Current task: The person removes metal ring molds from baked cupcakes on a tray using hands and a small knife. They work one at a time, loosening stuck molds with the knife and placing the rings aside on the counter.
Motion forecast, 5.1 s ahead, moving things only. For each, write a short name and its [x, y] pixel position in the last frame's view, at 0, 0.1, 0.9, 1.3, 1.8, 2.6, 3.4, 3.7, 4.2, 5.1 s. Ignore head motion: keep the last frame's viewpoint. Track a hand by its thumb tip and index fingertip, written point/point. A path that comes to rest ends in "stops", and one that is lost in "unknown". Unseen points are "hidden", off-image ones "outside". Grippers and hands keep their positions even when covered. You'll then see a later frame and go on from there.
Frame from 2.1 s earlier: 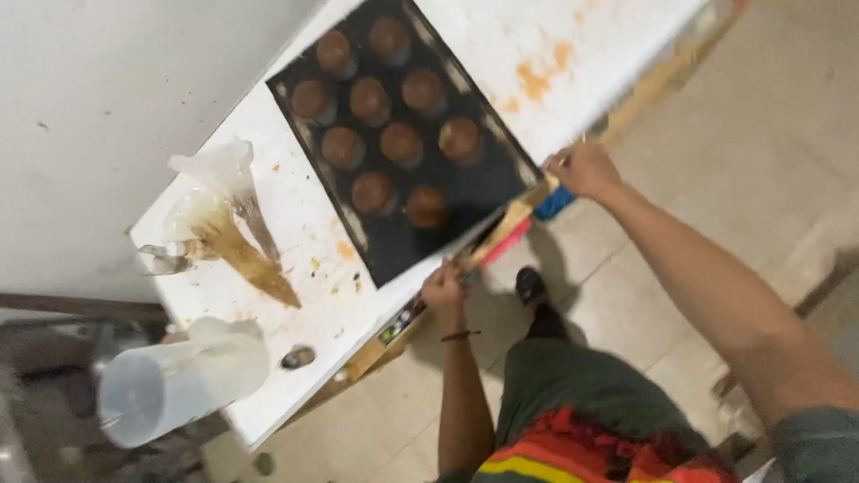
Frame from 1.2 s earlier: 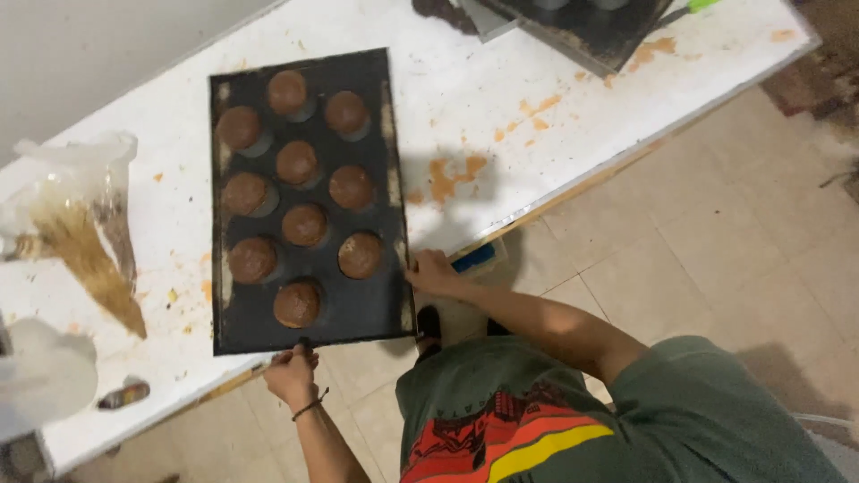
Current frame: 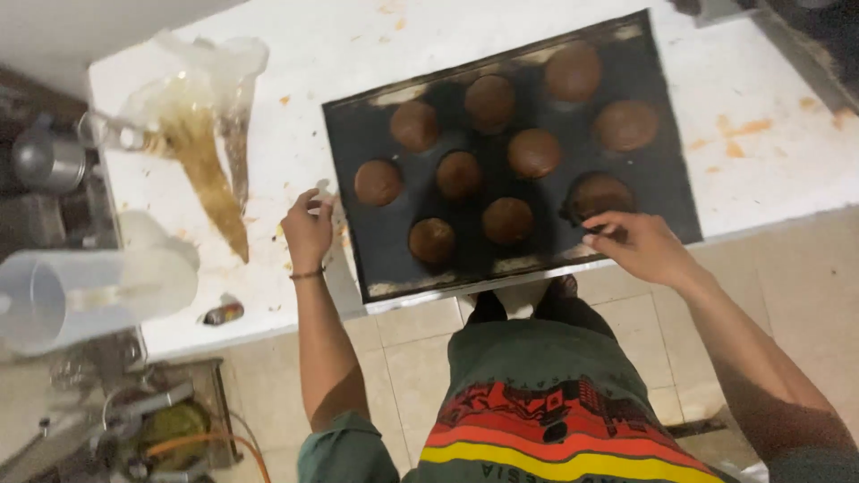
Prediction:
brown cupcake: [431, 240] [431, 240] [434, 236] [435, 242] [422, 259] [417, 253] [413, 256] [409, 246] [399, 234] [399, 246]
metal ring mold: hidden hidden hidden [452, 243] [444, 254] [439, 250] [433, 251] [381, 244] [377, 238] [420, 237]
left hand: [327, 205]/[319, 192] [341, 239]/[325, 219] [460, 257]/[435, 220] [455, 259]/[430, 223] [454, 303]/[414, 214] [448, 281]/[418, 221] [436, 281]/[423, 226] [375, 258]/[379, 209] [370, 272]/[378, 193] [425, 270]/[400, 208]
right hand: [591, 238]/[583, 225] [574, 240]/[564, 219] [491, 277]/[484, 256] [479, 281]/[471, 243] [447, 277]/[432, 220] [445, 238]/[424, 219] [448, 230]/[426, 219] [437, 251]/[427, 212] [396, 276]/[398, 197] [438, 233]/[416, 210]

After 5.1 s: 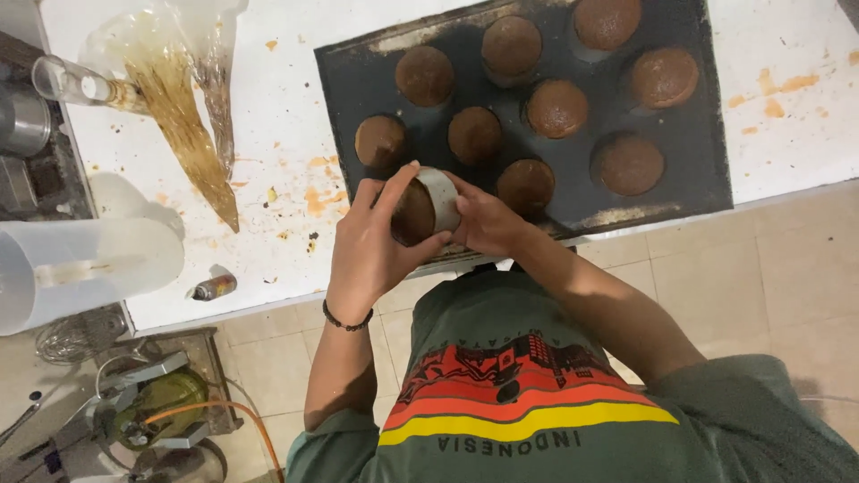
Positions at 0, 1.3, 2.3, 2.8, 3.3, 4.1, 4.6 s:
brown cupcake: [415, 212] [435, 240] [423, 206] [472, 220] stops
metal ring mold: [439, 201] [457, 232] [302, 228] stops
brown cupcake: [381, 141] [381, 141] [381, 141] [390, 135] [425, 179] [484, 226] [480, 232]
metal ring mold: hidden hidden hidden hidden [456, 172] [515, 216] [509, 224]
left hand: [447, 238]/[419, 167] [452, 275]/[453, 214] [396, 224]/[360, 174] [414, 166]/[392, 108] [466, 203]/[432, 138] [513, 260]/[520, 190] [499, 262]/[509, 203]
right hand: [456, 198]/[429, 171] [473, 220]/[434, 198] [441, 214]/[438, 190] [498, 263]/[483, 221] [456, 195]/[454, 140] [520, 184]/[480, 202] [518, 200]/[477, 200]

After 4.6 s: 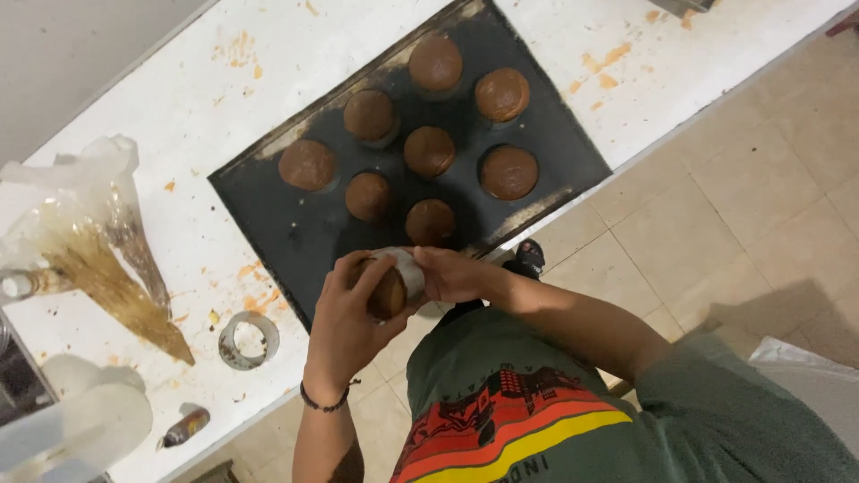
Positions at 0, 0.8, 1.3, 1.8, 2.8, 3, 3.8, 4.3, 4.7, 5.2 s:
brown cupcake: [385, 288] [372, 288] [371, 296] [368, 290] [365, 287] [372, 250] [367, 233] [396, 218] [449, 225] [565, 209]
metal ring mold: [405, 272] [398, 275] [400, 284] [397, 281] [393, 273] [399, 246] [391, 237] [415, 226] [461, 231] [569, 209]
left hand: [407, 311]/[392, 257] [409, 341]/[369, 245] [396, 322]/[379, 263] [386, 322]/[367, 260] [393, 317]/[366, 260] [375, 286]/[340, 268] [389, 274]/[359, 263] [417, 267]/[390, 256] [461, 289]/[430, 181] [571, 252]/[582, 154]
right hand: [408, 248]/[375, 261] [406, 248]/[372, 257] [398, 251]/[365, 256] [398, 252]/[372, 254] [403, 249]/[373, 236] [411, 225]/[389, 211] [415, 224]/[398, 195] [436, 224]/[423, 186] [481, 226]/[451, 182] [586, 182]/[558, 167]

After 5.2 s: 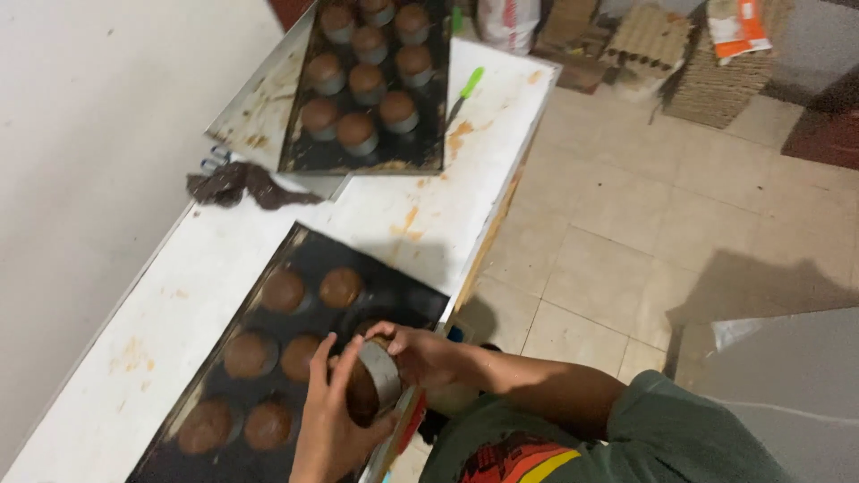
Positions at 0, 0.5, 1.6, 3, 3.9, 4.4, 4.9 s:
brown cupcake: [362, 385] [423, 323] [373, 348] [387, 311] [355, 315] [343, 316] [341, 372]
metal ring mold: [381, 373] [436, 321] [387, 347] [369, 329] [373, 321] [361, 320] [361, 356]
left hand: [397, 408]/[363, 334] [447, 333]/[439, 301] [400, 348]/[363, 329] [388, 336]/[353, 321] [366, 347]/[344, 346] [349, 342]/[332, 349] [377, 367]/[332, 344]
right hand: [383, 347]/[367, 340] [443, 301]/[420, 295] [432, 353]/[371, 307] [398, 332]/[368, 300] [392, 347]/[384, 300] [376, 347]/[377, 297] [377, 358]/[350, 325]

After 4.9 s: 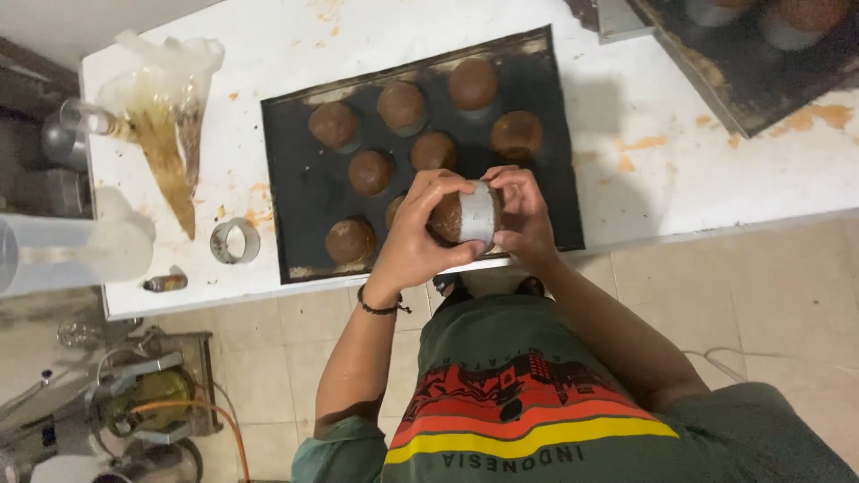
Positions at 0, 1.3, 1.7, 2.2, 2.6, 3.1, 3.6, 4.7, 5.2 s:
brown cupcake: [454, 216] [284, 202] [302, 196] stops
metal ring mold: [476, 216] [204, 244] stops
brown cupcake: [370, 172] [370, 172] [370, 172] [370, 172] [370, 172] [372, 166] [350, 155] [345, 195] [361, 197]
metal ring mold: hidden hidden hidden hidden hidden hidden [356, 152] [354, 188] [371, 190]
left hand: [483, 247]/[473, 190] [198, 237]/[163, 229] [206, 199]/[180, 176] [242, 190]/[234, 154] [322, 204]/[319, 157] [379, 197]/[382, 158] [361, 167]/[349, 134] [357, 222]/[342, 159] [360, 226]/[351, 167]
right hand: [488, 237]/[498, 184] [260, 199]/[287, 179] [276, 177]/[299, 158] [238, 170]/[242, 131] [358, 234]/[356, 212] [423, 195]/[421, 173] [405, 189]/[409, 158] [382, 197]/[380, 148] [361, 235]/[377, 158]

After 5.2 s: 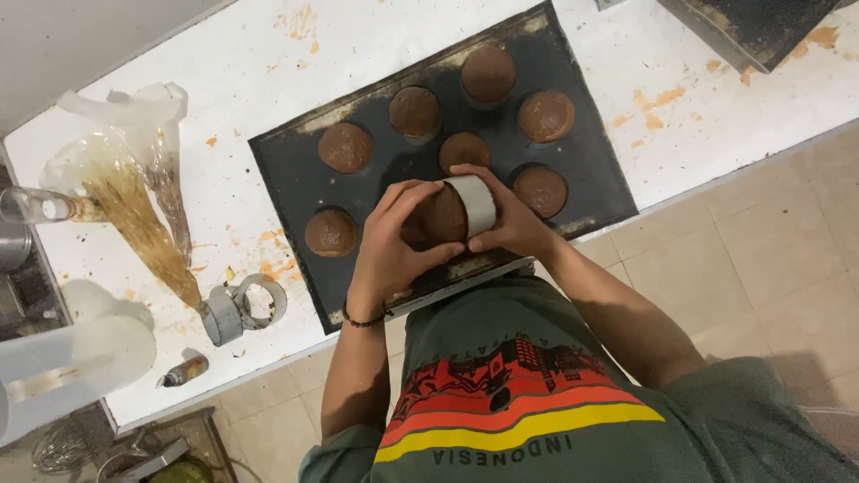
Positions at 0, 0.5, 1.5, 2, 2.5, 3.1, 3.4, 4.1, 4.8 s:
brown cupcake: [442, 216] [441, 214] [283, 186] stops
metal ring mold: [474, 205] [480, 192] [404, 195] [393, 176] [311, 211] [232, 246] stops
brown cupcake: [345, 146] [345, 146] [344, 151] [337, 143] [188, 171] [194, 276] [303, 230] [404, 218] [393, 218]
metal ring mold: hidden hidden hidden hidden [192, 167] [197, 268] [311, 220] [425, 211] [409, 208]
left hand: [464, 248]/[443, 185] [451, 243]/[439, 185] [362, 177]/[335, 119] [371, 170]/[349, 109] [227, 192]/[177, 185] [203, 293]/[150, 249] [302, 260]/[270, 200] [402, 219]/[394, 183] [396, 224]/[386, 189]
right hand: [460, 257]/[450, 170] [467, 220]/[462, 164] [390, 186]/[387, 165] [388, 159]/[375, 145] [295, 223]/[286, 214] [240, 300]/[200, 217] [323, 256]/[319, 192] [422, 258]/[411, 204] [399, 253]/[383, 200]

